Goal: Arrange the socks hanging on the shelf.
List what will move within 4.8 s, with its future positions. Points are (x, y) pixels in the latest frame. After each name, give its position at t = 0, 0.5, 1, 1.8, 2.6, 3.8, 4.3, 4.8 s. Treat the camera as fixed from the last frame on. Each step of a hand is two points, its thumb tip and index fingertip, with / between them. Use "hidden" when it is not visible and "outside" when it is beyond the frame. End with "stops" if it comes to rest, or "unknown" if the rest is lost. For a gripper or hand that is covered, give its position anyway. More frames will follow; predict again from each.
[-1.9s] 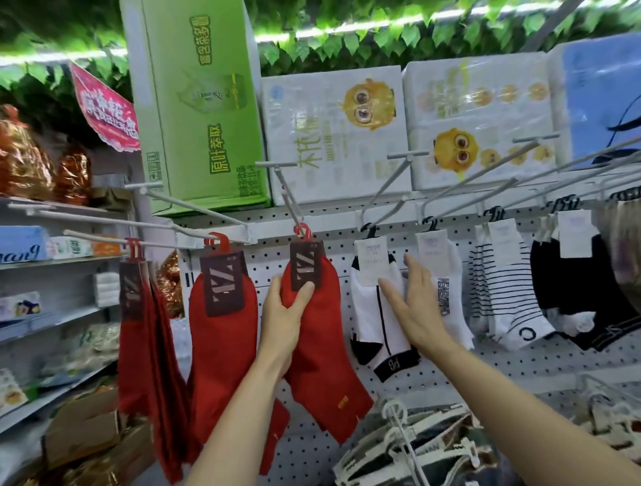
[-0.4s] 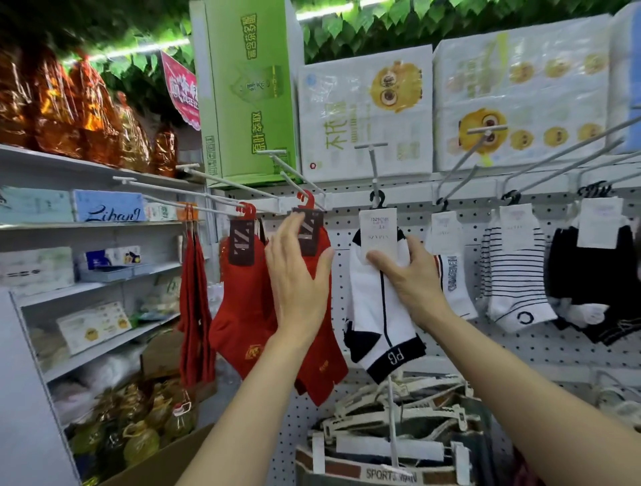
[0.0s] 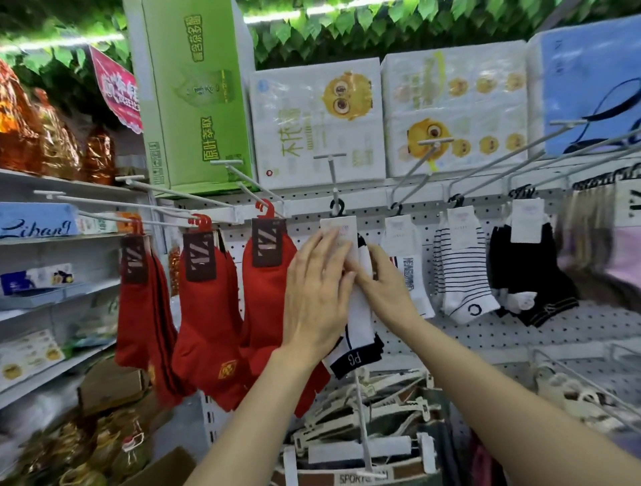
white socks with black heel and cuff: (356, 306) (345, 294) stops
white socks with red stripe and lettering: (406, 269) (406, 269) (401, 275) (415, 288) (419, 286) (405, 282) stops
white socks with thin black stripes: (463, 266) (463, 266) (463, 267) (459, 268) (463, 268) (479, 232) (479, 267) (479, 267)
black socks with white pompom: (529, 266) (529, 266) (529, 266) (529, 266) (529, 266) (524, 265) (510, 267) (527, 272)
pink bear socks bunch: (616, 240) (616, 240) (616, 240) (616, 240) (616, 240) (616, 240) (624, 235) (634, 252)
left hand: (347, 268)/(342, 239) (422, 263)/(409, 237) (401, 239)/(388, 238) (415, 239)/(411, 230) (414, 238)/(410, 235) (524, 266)/(521, 233) (523, 231)/(483, 223) (550, 231)/(524, 219)
right hand: (342, 255)/(351, 259) (454, 276)/(460, 256) (471, 258)/(480, 232) (454, 238)/(459, 232) (461, 240)/(464, 231) (534, 234)/(526, 222) (630, 247)/(636, 215) (636, 222)/outside

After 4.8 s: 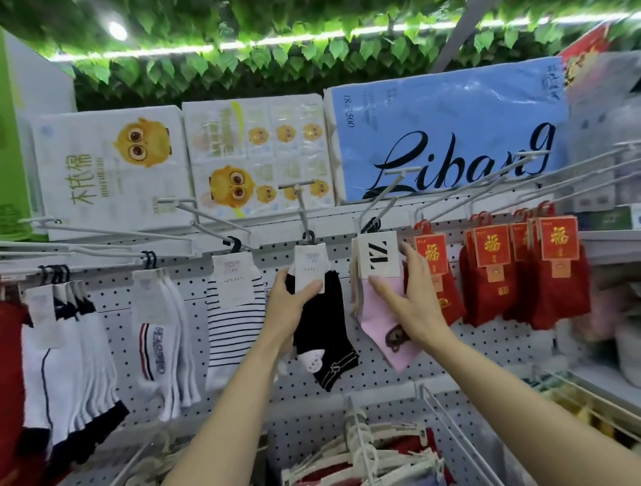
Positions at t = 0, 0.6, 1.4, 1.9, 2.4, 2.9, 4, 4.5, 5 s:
red socks with gold fortune label: (439, 276) (439, 276) (438, 273) (441, 290) (474, 289) (479, 283) stops
red socks with gold fortune label: (491, 276) (491, 276) (484, 270) (476, 273) (477, 273) (497, 268) (524, 280) (533, 273) (533, 273)
red socks with gold fortune label: (556, 271) (556, 271) (556, 271) (556, 271) (556, 271) (549, 266) (542, 273) (565, 266) (527, 272)
left hand: (320, 281)/(305, 267) (320, 285)/(305, 270) (454, 270)/(419, 251) (448, 255)/(420, 253) (480, 253)/(443, 243) (525, 256)/(498, 229) (547, 243)/(518, 231) outside/(616, 215) (560, 225)/(510, 232)
right hand: (368, 274)/(397, 241) (374, 265)/(387, 242) (470, 285)/(474, 263) (504, 281)/(504, 254) (506, 281)/(506, 255) (548, 273)/(545, 243) (573, 260)/(581, 233) (568, 259)/(570, 232) (562, 256)/(566, 231)

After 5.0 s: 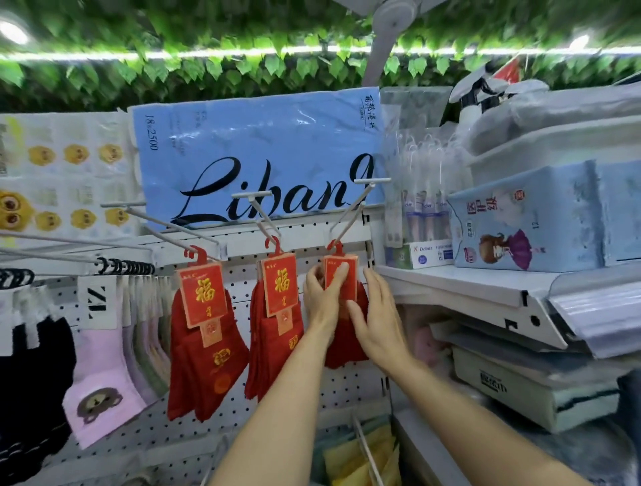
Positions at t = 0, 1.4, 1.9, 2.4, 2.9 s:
red socks with gold fortune label: (277, 323) (284, 314) (290, 321) (283, 322) (283, 322)
red socks with gold fortune label: (344, 309) (354, 321) (363, 317) (359, 319) (371, 315)
left hand: (351, 262)/(328, 266) (293, 297)/(245, 267) (282, 296)/(270, 276) (271, 320)/(251, 276) (225, 390)/(221, 339)
right hand: (351, 296)/(366, 267) (353, 293)/(380, 250) (355, 288)/(385, 247) (336, 311)/(367, 259) (292, 377)/(280, 322)

